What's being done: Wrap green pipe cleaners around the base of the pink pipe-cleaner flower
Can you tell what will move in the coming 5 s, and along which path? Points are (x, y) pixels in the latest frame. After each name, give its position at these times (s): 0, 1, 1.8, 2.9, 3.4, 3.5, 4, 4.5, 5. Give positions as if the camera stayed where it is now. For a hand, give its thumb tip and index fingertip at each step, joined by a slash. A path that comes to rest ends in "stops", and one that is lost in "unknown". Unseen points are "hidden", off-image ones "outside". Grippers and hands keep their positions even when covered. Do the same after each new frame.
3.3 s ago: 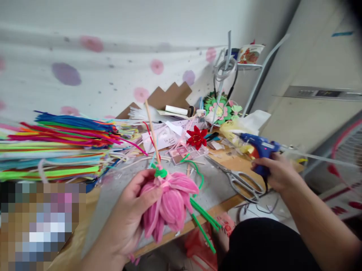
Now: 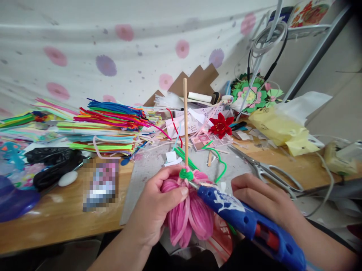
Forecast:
pink pipe-cleaner flower on a wooden stick: (188, 203) (186, 201) hidden (183, 202) (170, 201) (168, 201) (158, 200) (157, 210) (182, 214)
blue hot glue gun: (249, 224) (253, 221) (250, 215) (253, 209) (313, 141) (301, 148) (294, 152) (284, 159) (284, 159)
bent green pipe cleaner: (221, 160) (221, 160) (221, 160) (221, 160) (221, 160) (221, 160) (221, 160) (220, 157) (210, 186)
right hand: (236, 217)/(232, 209) (240, 221)/(228, 204) (236, 216)/(231, 208) (236, 213)/(236, 213) (298, 148)/(301, 152) (290, 150)/(290, 153) (263, 154)/(260, 150) (228, 172)/(225, 175) (212, 182)/(208, 184)

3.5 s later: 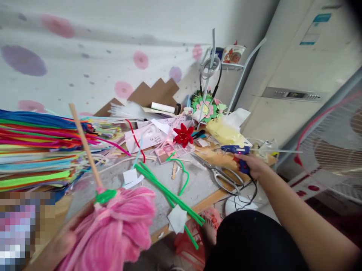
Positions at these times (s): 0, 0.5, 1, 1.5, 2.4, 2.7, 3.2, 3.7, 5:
pink pipe-cleaner flower on a wooden stick: (109, 252) (96, 254) outside (125, 267) (131, 266) outside outside outside outside
blue hot glue gun: (238, 153) (234, 157) (230, 162) stops
bent green pipe cleaner: (184, 169) (184, 169) (182, 170) (161, 214) (166, 221) (163, 222) (169, 233) (163, 209) (159, 221)
right hand: (233, 154)/(233, 157) (215, 162)/(212, 159) (190, 184)/(188, 188) (161, 210)/(159, 213) (143, 233)/(146, 236) (144, 236)/(146, 244) (151, 233)/(157, 232) (154, 227)/(155, 228) (132, 255)/(126, 256)

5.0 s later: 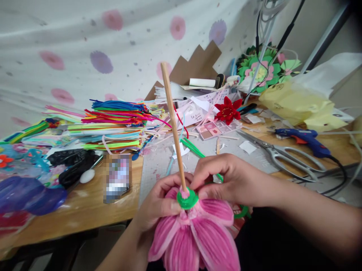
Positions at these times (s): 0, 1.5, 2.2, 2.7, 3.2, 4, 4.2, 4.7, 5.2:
pink pipe-cleaner flower on a wooden stick: (191, 224) (197, 225) (198, 223) (166, 188) (137, 176) (153, 197) (156, 201) (164, 204) (168, 212)
bent green pipe cleaner: (219, 178) (194, 170) (163, 191) (136, 200) (148, 204) (189, 218) (207, 225) (211, 210) (208, 214)
left hand: (185, 208)/(190, 193) (194, 216)/(195, 196) (198, 207)/(195, 190) (174, 179)/(174, 168) (146, 176)/(142, 166) (141, 178)/(141, 166) (148, 180)/(146, 167) (159, 182)/(157, 168) (164, 188)/(163, 173)
right hand: (198, 196)/(194, 195) (202, 196)/(193, 197) (192, 191)/(186, 189) (178, 207)/(163, 194) unknown

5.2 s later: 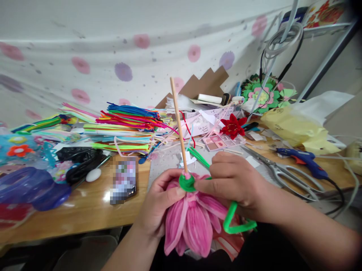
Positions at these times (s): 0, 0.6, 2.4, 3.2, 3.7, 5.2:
pink pipe-cleaner flower on a wooden stick: (191, 210) (193, 215) (198, 179) (194, 192) (203, 208) (199, 191)
bent green pipe cleaner: (231, 212) (235, 216) (248, 197) (221, 206) (234, 184) (220, 183)
left hand: (187, 188)/(185, 175) (189, 185)/(188, 180) (142, 178)/(174, 158) (193, 176)/(185, 163) (199, 193)/(198, 174) (194, 178)/(190, 167)
right hand: (208, 194)/(198, 192) (210, 198)/(198, 195) (216, 179)/(214, 170) (206, 184)/(201, 186) (211, 197)/(211, 195) (204, 179)/(203, 180)

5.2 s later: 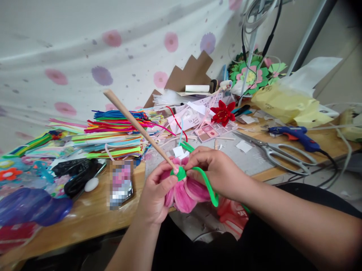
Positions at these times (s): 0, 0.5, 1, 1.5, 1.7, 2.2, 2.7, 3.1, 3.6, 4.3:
pink pipe-cleaner flower on a wooden stick: (184, 187) (188, 195) (183, 202) (175, 173) (172, 172) (175, 167) (179, 177) (179, 178) (182, 181) (190, 202)
bent green pipe cleaner: (204, 175) (206, 180) (203, 190) (218, 162) (212, 161) (208, 161) (197, 173) (196, 176) (211, 170) (213, 166)
left hand: (177, 174)/(174, 164) (179, 189)/(178, 170) (177, 210)/(178, 182) (126, 155)/(161, 150) (127, 172)/(167, 152) (140, 190)/(144, 159) (172, 160)/(167, 163) (175, 162)/(168, 164) (174, 166)/(167, 165) (184, 184)/(181, 169)
right hand: (188, 174)/(186, 175) (187, 187)/(185, 182) (189, 196)/(184, 195) (192, 168)/(192, 167) (187, 166)/(189, 163) (184, 159)/(191, 163) (185, 168)/(183, 171) (185, 171)/(183, 171) (193, 168)/(196, 171) (191, 182)/(193, 183)

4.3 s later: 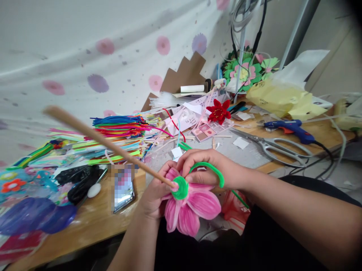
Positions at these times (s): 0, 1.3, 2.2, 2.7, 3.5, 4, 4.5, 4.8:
pink pipe-cleaner flower on a wooden stick: (186, 201) (185, 191) (176, 166) (182, 180) (179, 163) (183, 180) (182, 168) (176, 171)
bent green pipe cleaner: (206, 165) (204, 165) (194, 175) (196, 164) (193, 169) (196, 162) (195, 163) (189, 172)
left hand: (179, 184)/(177, 170) (178, 186)/(178, 176) (175, 171)/(170, 161) (179, 190)/(174, 167) (174, 169)/(169, 156) (179, 191)/(177, 165) (173, 163)/(172, 154) (175, 172)/(169, 161)
right hand: (185, 182)/(187, 183) (184, 174)/(188, 174) (183, 173)/(178, 171) (184, 176)/(183, 170) (181, 167)/(180, 167) (187, 168)/(189, 173) (187, 163)/(189, 167) (182, 172)/(182, 176)

